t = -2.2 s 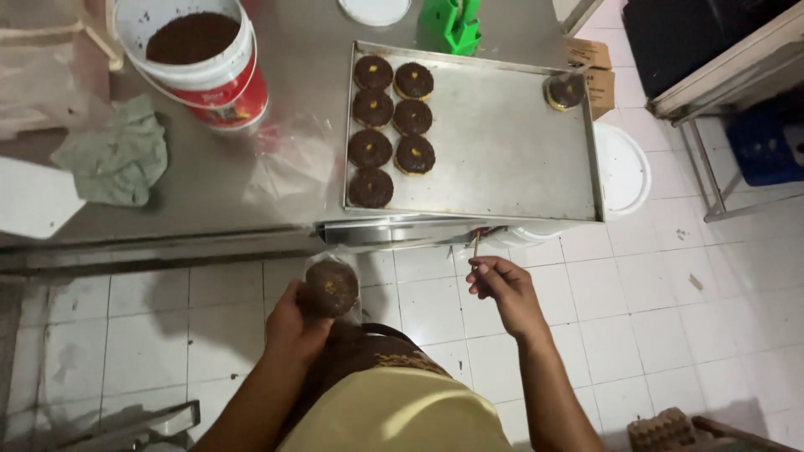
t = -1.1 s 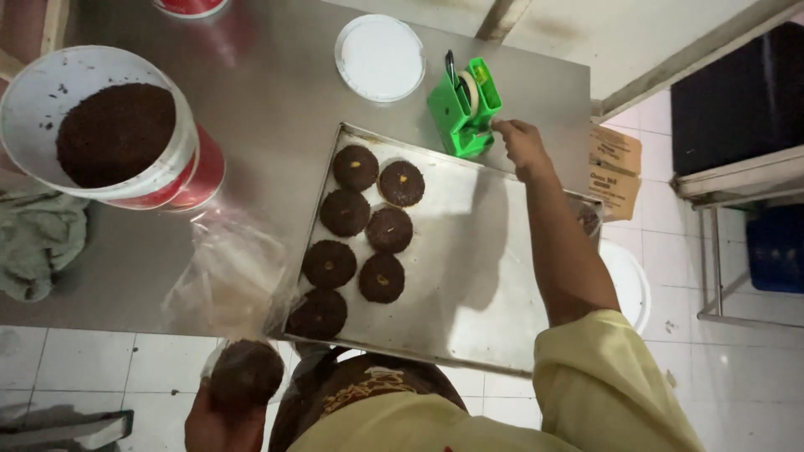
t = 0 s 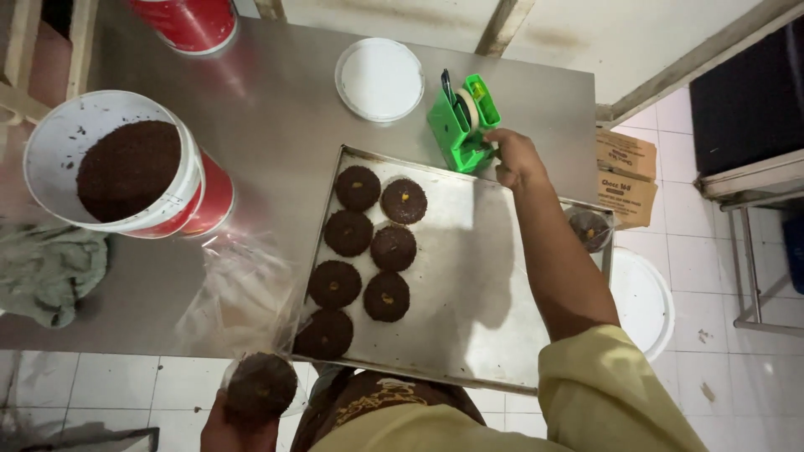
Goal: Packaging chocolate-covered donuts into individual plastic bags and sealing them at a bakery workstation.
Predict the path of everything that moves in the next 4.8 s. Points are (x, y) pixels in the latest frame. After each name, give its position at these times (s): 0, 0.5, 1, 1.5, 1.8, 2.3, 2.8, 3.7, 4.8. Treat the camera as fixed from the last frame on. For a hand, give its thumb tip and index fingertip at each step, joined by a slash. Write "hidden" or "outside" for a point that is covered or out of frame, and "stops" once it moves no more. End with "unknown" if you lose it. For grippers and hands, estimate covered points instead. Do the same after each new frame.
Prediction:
chocolate donut in clear bag: (261, 385) (233, 387) (230, 387) (220, 398) (242, 430) (350, 396) (360, 387) (352, 341) (554, 315)
left hand: (227, 380)/(246, 357) (199, 379)/(221, 358) (192, 383)/(217, 359) (186, 385)/(211, 362) (228, 383)/(253, 380) (336, 344)/(342, 364) (366, 326)/(371, 348) (326, 320)/(349, 310) (232, 313)/(280, 296)
right hand: (489, 138)/(485, 137) (484, 161)/(496, 172) (483, 162)/(494, 171) (482, 166)/(493, 175) (444, 298)/(454, 292) (381, 361)/(368, 353) (357, 393)/(379, 389) (408, 318)/(361, 332) (587, 338)/(553, 315)

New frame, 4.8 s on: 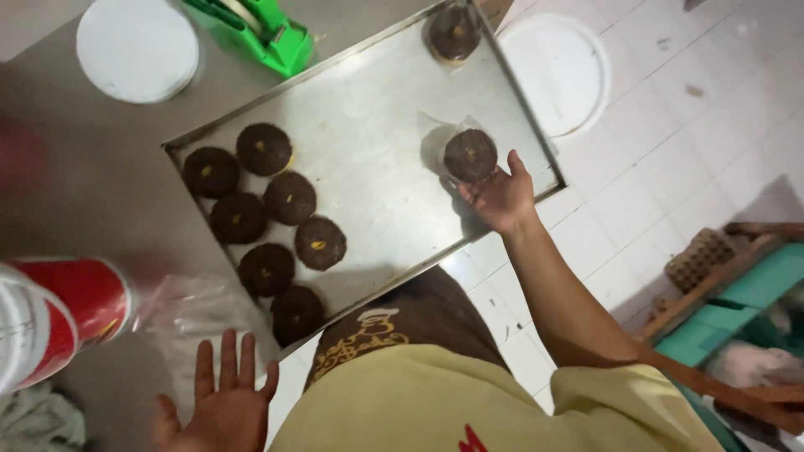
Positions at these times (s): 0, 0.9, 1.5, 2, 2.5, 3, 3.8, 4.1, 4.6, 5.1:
chocolate donut in clear bag: (470, 154) (474, 104) stops
clear plastic bag: hidden hidden (194, 350) (186, 330) (129, 371) (126, 395) (124, 410) (109, 436) outside outside
left hand: (158, 394)/(203, 340) (162, 410)/(158, 400) (199, 381)/(171, 379) (245, 374)/(226, 360) (102, 387)/(99, 360) (117, 393)/(95, 374) (133, 399)/(124, 395) (110, 414)/(92, 409) (91, 423)/(74, 422) outside
right hand: (509, 152)/(471, 155) (536, 135)/(509, 144) (221, 351)/(191, 330) (149, 309)/(161, 297) (137, 371)/(145, 371) (128, 382)/(105, 371) (142, 413)/(139, 409) (90, 448)/(104, 442) outside outside

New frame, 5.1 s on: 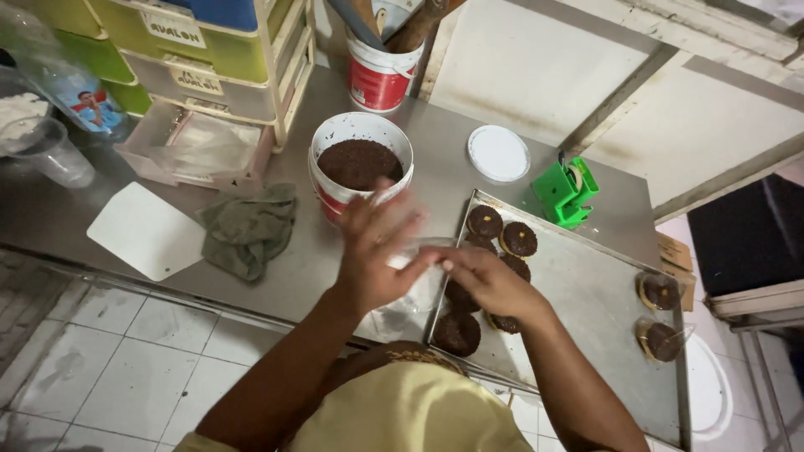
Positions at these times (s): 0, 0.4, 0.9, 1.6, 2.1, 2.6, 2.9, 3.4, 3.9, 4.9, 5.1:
clear plastic bag: (427, 261) (437, 248) (441, 253) (461, 269) (459, 257) (461, 259) (462, 262) (450, 265) (440, 282) (364, 320) (380, 321)
left hand: (438, 252)/(422, 214) (409, 271)/(404, 215) (409, 273)/(404, 221) (386, 255)/(385, 239) (376, 240)/(373, 224) (383, 243)/(380, 239) (382, 245)/(383, 243) (345, 228)/(390, 231) (381, 232)/(406, 223) (334, 292)/(348, 282) (348, 295)/(365, 284)
right hand: (442, 269)/(426, 262) (515, 278)/(452, 229) (444, 287)/(456, 256) (461, 312)/(484, 245) (454, 308)/(485, 237) (460, 305)/(498, 236) (459, 308)/(495, 242) (449, 319)/(497, 250) (454, 325)/(450, 316) (513, 317)/(514, 313) (506, 315)/(515, 309)

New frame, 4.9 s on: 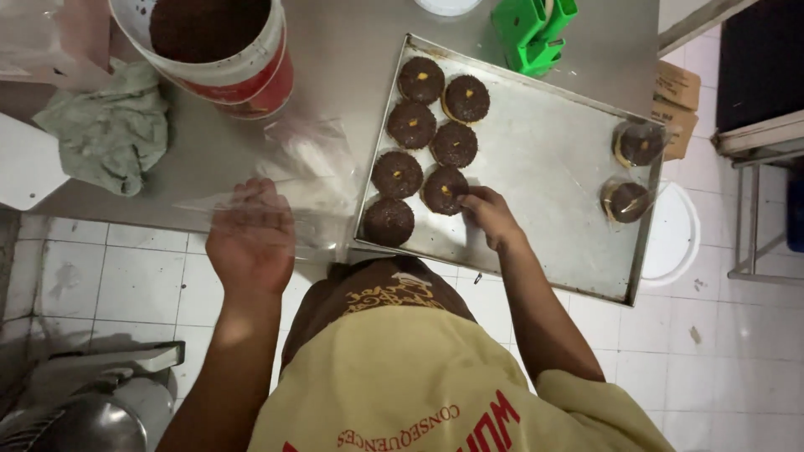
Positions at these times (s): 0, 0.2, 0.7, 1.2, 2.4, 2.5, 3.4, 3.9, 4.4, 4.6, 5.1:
chocolate-covered donut: (445, 190) (438, 190) (470, 218) (477, 252) (398, 215) (400, 215) (423, 246) (435, 244) (439, 234) (435, 231) (442, 235)
clear plastic bag: (270, 226) (288, 225) (350, 205) (411, 226) (406, 225) (406, 225) (430, 231) (441, 227) (443, 218) (437, 217) (445, 221)
left hand: (224, 201)/(238, 187) (241, 202)/(259, 186) (288, 183)/(310, 171) (357, 172)/(373, 176) (339, 207)/(377, 184) (336, 210)/(372, 186) (393, 214)/(419, 211) (411, 206)/(436, 207) (413, 201)/(434, 195) (407, 201)/(431, 195) (412, 205)/(433, 199)
right hand: (459, 196)/(465, 190) (447, 197)/(461, 187) (489, 218)/(479, 191) (503, 249)/(470, 213) (466, 247)/(451, 225) (458, 243)/(448, 225) (499, 178)/(489, 138) (489, 214)/(452, 201) (486, 207)/(449, 196) (482, 209)/(449, 199) (493, 206)/(456, 195)

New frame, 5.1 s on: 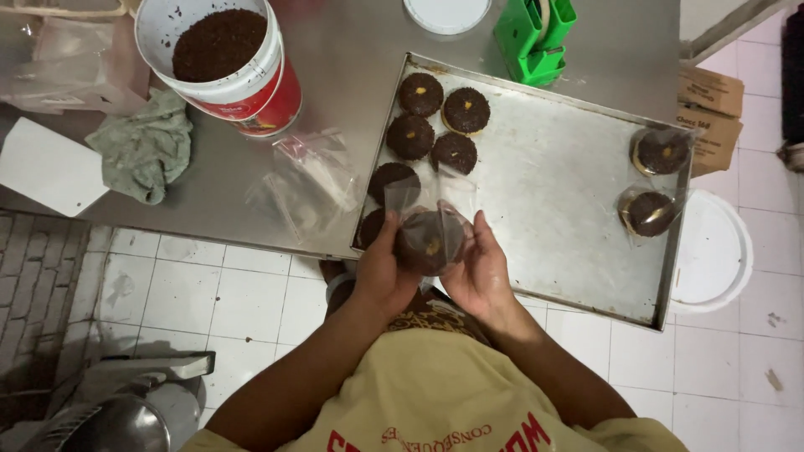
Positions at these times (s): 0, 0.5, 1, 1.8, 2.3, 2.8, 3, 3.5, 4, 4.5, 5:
chocolate-covered donut: (430, 242) (437, 241) (435, 245) (428, 266) (420, 259) (427, 267) (430, 267) (435, 274) (416, 276) (402, 285) (344, 271)
clear plastic bag: (430, 227) (438, 228) (437, 232) (428, 254) (420, 250) (427, 258) (430, 259) (438, 264) (416, 278) (403, 290) (346, 268)
left hand: (394, 210)/(420, 206) (394, 206)/(407, 201) (395, 211)/(391, 192) (407, 221)/(424, 229) (401, 225)/(420, 220) (418, 224)/(435, 223) (415, 223)/(428, 222) (426, 232)/(434, 230) (408, 234)/(427, 237) (389, 248)/(396, 251) (317, 243)/(344, 247)
right hand: (477, 211)/(442, 201) (475, 214)/(446, 204) (476, 216)/(445, 208) (460, 225)/(430, 223) (455, 261)/(461, 205) (474, 243)/(432, 225) (473, 238)/(435, 226) (441, 202)/(443, 202) (432, 233)/(417, 235) (428, 257)/(411, 244) (471, 173)/(464, 148)

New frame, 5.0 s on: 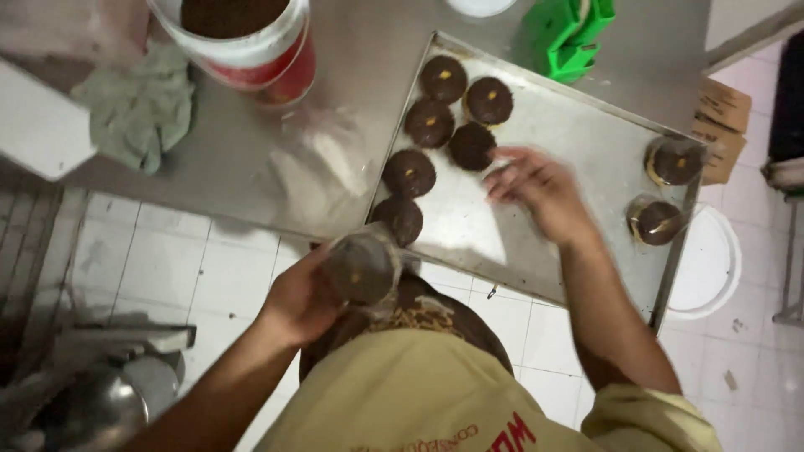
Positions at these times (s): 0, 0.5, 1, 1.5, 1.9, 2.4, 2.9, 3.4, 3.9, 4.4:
chocolate-covered donut: (361, 269) (294, 242) (302, 234) (293, 268) (282, 311) (401, 285) (424, 312) (437, 279) (441, 251) (433, 244)
clear plastic bag: (363, 266) (296, 241) (304, 232) (291, 264) (275, 305) (389, 279) (413, 302) (428, 271) (432, 244) (428, 243)
left hand: (335, 238)/(361, 243) (266, 223)/(287, 220) (274, 210)/(301, 213) unknown
right hand: (504, 179)/(496, 152) (583, 45)/(579, 54) (602, 83)/(598, 62) (596, 63)/(599, 70) (595, 107)/(592, 104) (469, 272)/(470, 290) (424, 316)/(418, 325) (435, 314)/(448, 300) (470, 303)/(435, 276) (497, 240)/(450, 214)

